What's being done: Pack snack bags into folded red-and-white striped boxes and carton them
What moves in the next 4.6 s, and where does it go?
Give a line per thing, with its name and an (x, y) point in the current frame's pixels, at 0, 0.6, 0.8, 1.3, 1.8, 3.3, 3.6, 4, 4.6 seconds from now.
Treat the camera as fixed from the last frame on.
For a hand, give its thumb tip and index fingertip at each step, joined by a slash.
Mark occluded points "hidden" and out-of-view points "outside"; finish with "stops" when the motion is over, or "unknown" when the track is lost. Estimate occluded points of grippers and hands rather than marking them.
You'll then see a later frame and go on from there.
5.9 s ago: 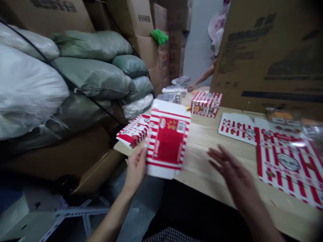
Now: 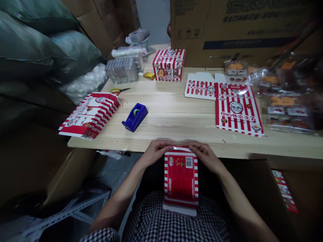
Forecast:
red-and-white striped box: (181, 178) (182, 182) (182, 183) (181, 186) (181, 188) (171, 170) (169, 165) (167, 165) (181, 158)
left hand: (173, 148)/(176, 147) (176, 155)/(179, 153) (174, 162)/(180, 153) (173, 166)/(178, 153) (170, 165)/(179, 158) (125, 128)/(124, 131) (131, 137)/(133, 136) (167, 161)/(152, 141) (169, 156)/(166, 146)
right hand: (189, 148)/(183, 147) (190, 154)/(186, 153) (194, 157)/(188, 154) (192, 162)/(187, 156) (190, 164)/(186, 159) (195, 159)/(195, 155) (192, 162)/(189, 159) (183, 175)/(174, 172) (208, 143)/(208, 140)

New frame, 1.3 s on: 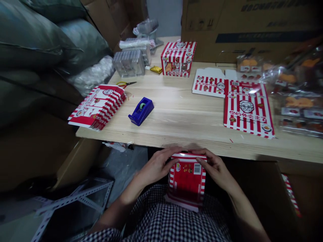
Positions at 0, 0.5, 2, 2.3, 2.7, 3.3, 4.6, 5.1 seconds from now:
red-and-white striped box: (187, 180) (187, 182) (178, 164) (177, 159) (175, 159) (189, 153) (173, 122) (175, 121)
clear snack bag: (300, 114) (300, 114) (300, 114) (300, 114) (300, 114) (300, 114) (300, 114) (307, 97)
left hand: (178, 161)/(185, 149) (176, 160)/(185, 154) (131, 121)/(130, 124) (139, 130)/(140, 129) (174, 155)/(159, 135) (175, 151)/(172, 141) (161, 136)/(164, 126) (164, 140)/(168, 132)
right hand: (198, 158)/(192, 152) (196, 160)/(191, 156) (201, 155)/(201, 151) (199, 158)/(196, 155) (189, 170)/(181, 166) (217, 140)/(217, 137) outside (309, 102)/(313, 104)

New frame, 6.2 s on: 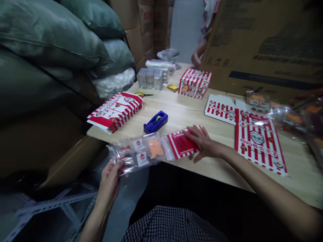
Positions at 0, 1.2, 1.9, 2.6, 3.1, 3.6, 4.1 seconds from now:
red-and-white striped box: (184, 143) (193, 162) stops
clear snack bag: (139, 152) (157, 154) (157, 151) (159, 157) (160, 155) (151, 152) (152, 159)
left hand: (125, 160)/(125, 158) (146, 149)/(147, 148) (144, 142)/(145, 144) (143, 153)/(144, 152) (147, 151)/(147, 153) (133, 148)/(133, 145) (136, 161)/(134, 156)
right hand: (193, 162)/(183, 132) (190, 177)/(183, 149) (190, 177)/(183, 151) (189, 176)/(184, 151) (188, 176)/(184, 151) (191, 177)/(184, 151) (188, 175)/(185, 150)

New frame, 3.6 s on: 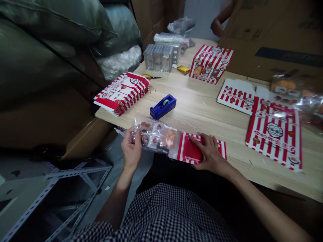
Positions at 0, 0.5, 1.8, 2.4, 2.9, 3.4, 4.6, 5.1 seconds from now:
red-and-white striped box: (201, 149) (201, 149) (198, 143) (210, 142) (201, 180) (193, 182) stops
clear snack bag: (156, 136) (158, 143) (170, 131) (206, 132) hidden hidden hidden hidden
left hand: (139, 131)/(139, 128) (142, 144)/(140, 139) (159, 132)/(161, 128) (200, 150)/(193, 123) (197, 160)/(188, 142) (187, 159)/(188, 158) (185, 158)/(180, 165) (185, 153)/(185, 157)
right hand: (195, 162)/(191, 138) (192, 161)/(191, 137) (189, 154)/(191, 129) (194, 155)/(234, 141) (223, 171)/(225, 160) (208, 168)/(206, 167) (210, 169)/(208, 177) (213, 164)/(213, 164)

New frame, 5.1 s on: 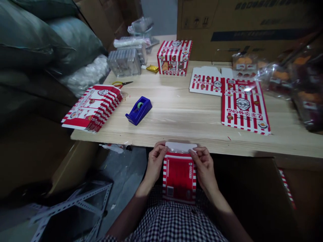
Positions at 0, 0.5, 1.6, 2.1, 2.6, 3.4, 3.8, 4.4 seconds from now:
left hand: (167, 149)/(169, 154) (172, 153)/(180, 151) (175, 155)/(180, 155) (172, 166)/(178, 153) (170, 159)/(175, 153) (131, 112)/(129, 115) (129, 120)/(128, 123) (177, 162)/(165, 144)
right hand: (194, 152)/(195, 151) (191, 154)/(186, 152) (185, 156)/(182, 155) (190, 164)/(182, 155) (184, 158)/(177, 154) (189, 159)/(184, 155) (186, 159)/(180, 157) (183, 163)/(180, 163)

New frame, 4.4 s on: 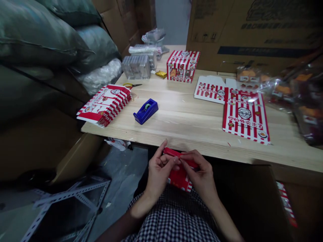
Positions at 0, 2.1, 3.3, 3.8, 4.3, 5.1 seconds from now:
red-and-white striped box: (180, 169) outside (315, 203) hidden hidden hidden
red-and-white striped box: (103, 102) (103, 102) (103, 102) (107, 102) (158, 125) (193, 154)
right hand: (184, 161)/(181, 160) outside unknown

